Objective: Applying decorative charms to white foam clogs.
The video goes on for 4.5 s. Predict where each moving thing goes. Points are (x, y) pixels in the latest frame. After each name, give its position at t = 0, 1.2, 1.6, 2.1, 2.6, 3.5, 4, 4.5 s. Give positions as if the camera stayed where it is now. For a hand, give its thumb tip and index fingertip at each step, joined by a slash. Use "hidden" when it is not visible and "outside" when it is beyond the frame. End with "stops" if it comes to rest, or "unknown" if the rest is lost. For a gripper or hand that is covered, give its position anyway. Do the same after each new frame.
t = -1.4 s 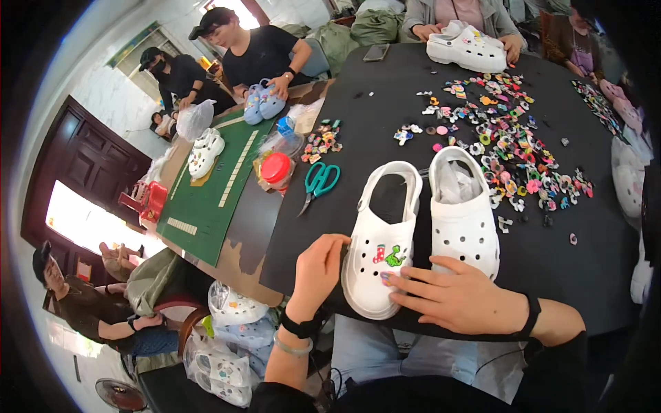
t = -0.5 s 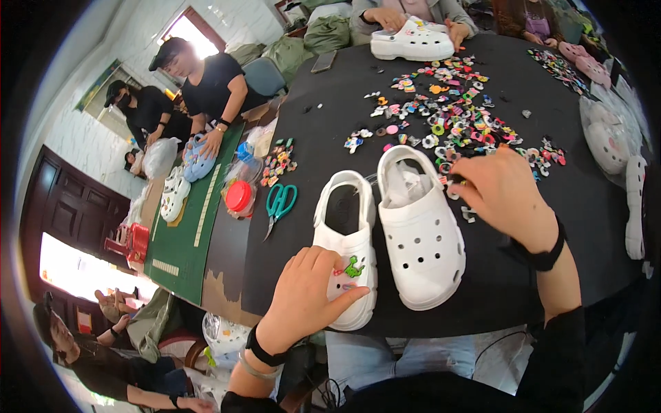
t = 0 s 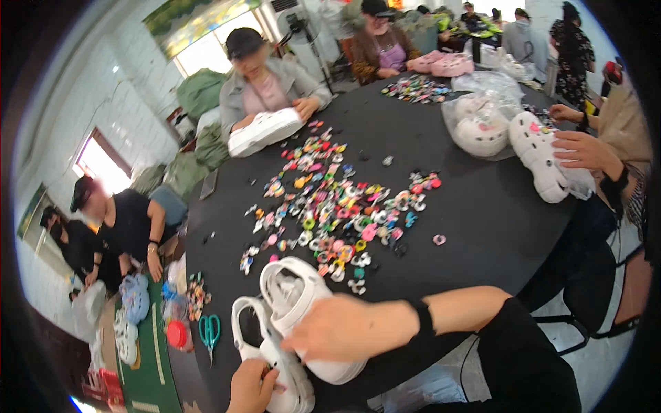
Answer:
white foam clog (empty): (271, 356) (254, 352) stops
red rectangular charm: (264, 372) (264, 372) (264, 372) hidden hidden hidden (280, 253) hidden
left hand: (276, 376)/(266, 377) (279, 397)/(287, 398) (254, 377)/(245, 374) (275, 370)/(268, 371) (261, 372)/(259, 372) (281, 402)/(278, 408) (294, 391)/(274, 390) (277, 381)/(272, 387)
right hand: (308, 359)/(291, 345) (300, 404)/(295, 391) (324, 259)/(338, 249) (325, 377)/(308, 363) (325, 399)/(284, 388) (298, 405)/(286, 393) (290, 256)/(286, 271) (283, 290)/(285, 301)

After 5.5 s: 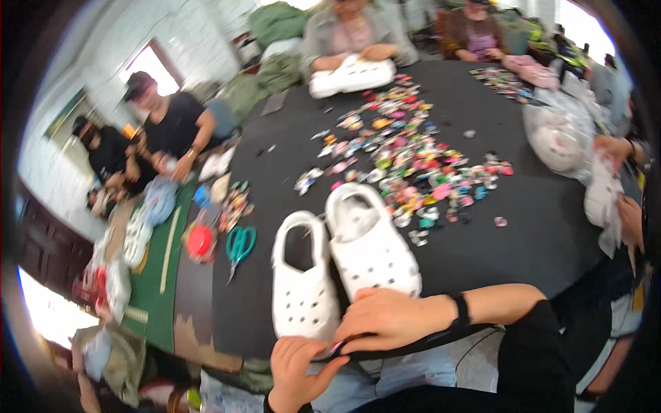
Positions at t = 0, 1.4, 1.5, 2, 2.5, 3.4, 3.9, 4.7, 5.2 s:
white foam clog (empty): (305, 281) (305, 281) (305, 281) (305, 281) (305, 281) (309, 298) (300, 299) (256, 330) (267, 301)
white foam clog with stuffing: (372, 251) (372, 251) (372, 251) (372, 251) (372, 251) (372, 251) (372, 251) (321, 301) (331, 276)
pink-purple planet charm: (337, 348) (283, 299) (287, 298) (291, 295) (290, 297) (270, 318) (269, 326) hidden hidden
left hand: (345, 357)/(324, 351) (286, 308)/(276, 304) (288, 308)/(280, 302) (287, 304)/(285, 300) (285, 309)/(283, 291) (272, 326)/(269, 307) (272, 331)/(262, 321) (260, 348)/(256, 339) (269, 312)/(261, 304)
right hand: (350, 353)/(340, 345) (352, 355)/(348, 350) (353, 356)/(351, 349) (353, 354)/(347, 351) (354, 355)/(347, 350) (349, 355)/(352, 350) (352, 358)/(353, 354) (362, 330)/(338, 264) (360, 294)/(346, 243)

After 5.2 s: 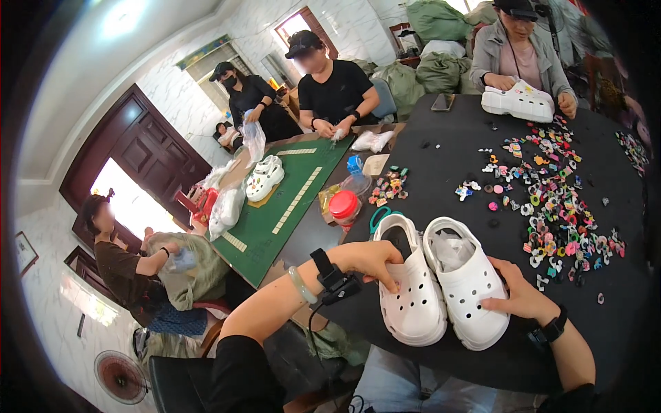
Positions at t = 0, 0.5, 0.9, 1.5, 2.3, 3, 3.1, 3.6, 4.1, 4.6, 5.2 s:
orange striped handbag charm: hidden hidden hidden hidden hidden hidden hidden (499, 285) (472, 289) (465, 291) hidden
left hand: (395, 291)/(390, 281) (393, 299)/(398, 290) (397, 300)/(401, 290) (386, 291)/(378, 282) (391, 305)/(385, 260) (437, 302)/(447, 270) (435, 297)/(445, 270) (447, 285)/(449, 273) (447, 288)/(453, 273) (451, 293)/(460, 281) (459, 296)/(467, 272)
right hand: (482, 309)/(488, 259) (482, 311)/(486, 263) (481, 310)/(487, 261) (472, 302)/(476, 257) (523, 257)/(523, 245) (528, 243)/(528, 228) (530, 237)/(530, 225) (493, 290)/(486, 277) (472, 303)/(468, 291) (475, 302)/(467, 240) (486, 297)/(481, 254)

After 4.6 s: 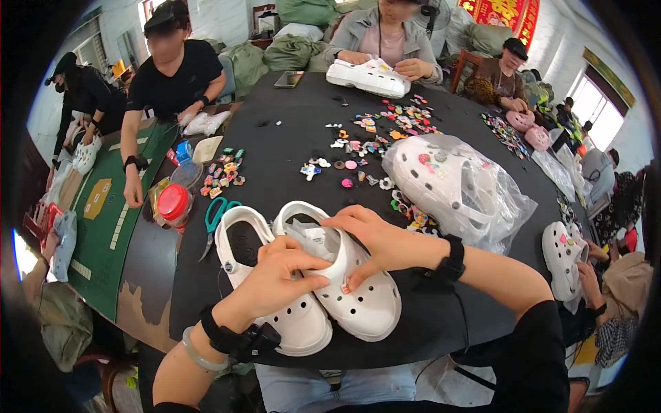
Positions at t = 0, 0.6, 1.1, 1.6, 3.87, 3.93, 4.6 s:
white foam clog (empty): (279, 292) (279, 292) (279, 292) (279, 292) (277, 286) (261, 289) (278, 284)
white foam clog with stuffing: (346, 277) (345, 275) (360, 262) (372, 258) (352, 277) stops
orange striped handbag charm: (346, 287) hidden hidden hidden (361, 286) stops
left hand: (325, 288)/(330, 271) (336, 290)/(337, 261) (170, 323)/(173, 316) (178, 333)/(169, 319) (300, 339)/(264, 302) (301, 340)/(265, 301) (310, 337)/(281, 303)
right hand: (354, 290)/(326, 223) (366, 283)/(348, 237) (379, 276)/(368, 245) (389, 276)/(382, 249) unknown

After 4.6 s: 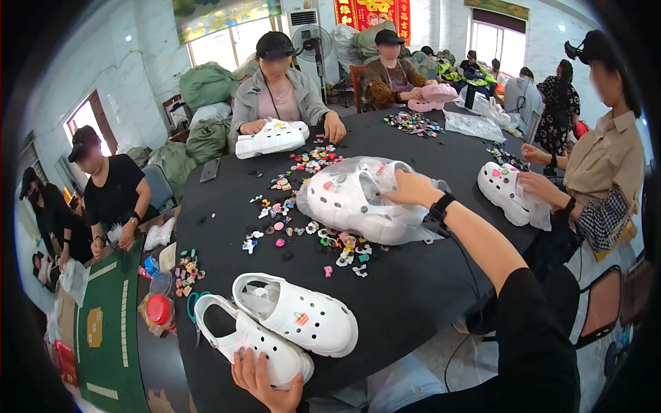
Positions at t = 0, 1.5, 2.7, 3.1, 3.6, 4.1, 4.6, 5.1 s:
pair of decorated white clogs in plastic bag: (367, 199) (422, 183) (345, 168) (325, 145) stops
right hand: (381, 199)/(402, 180) (433, 184)/(439, 178) (370, 157)/(367, 146) (396, 205)/(396, 203) (413, 213)/(410, 200) (394, 203)/(385, 192) (402, 206)/(396, 199) (404, 212)/(402, 205)

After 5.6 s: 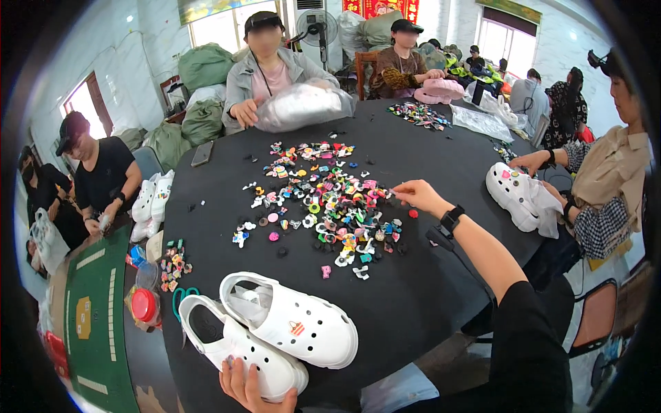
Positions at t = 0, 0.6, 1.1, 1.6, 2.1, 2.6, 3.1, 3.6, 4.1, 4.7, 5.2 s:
small pink charm: (391, 192) (412, 202) (411, 206) hidden hidden hidden hidden hidden hidden hidden hidden
small blue charm: hidden hidden hidden hidden (388, 227) (397, 215) (395, 219) (395, 223) (330, 299) (326, 252) hidden
right hand: (398, 196)/(394, 192) (414, 204)/(413, 198) (413, 213)/(411, 206) (425, 206)/(423, 203) (391, 230)/(389, 222) (401, 213)/(401, 210) (401, 220)/(401, 216) (401, 220)/(397, 220) (334, 301)/(325, 295) (334, 250)/(325, 241) (370, 217)/(367, 206)

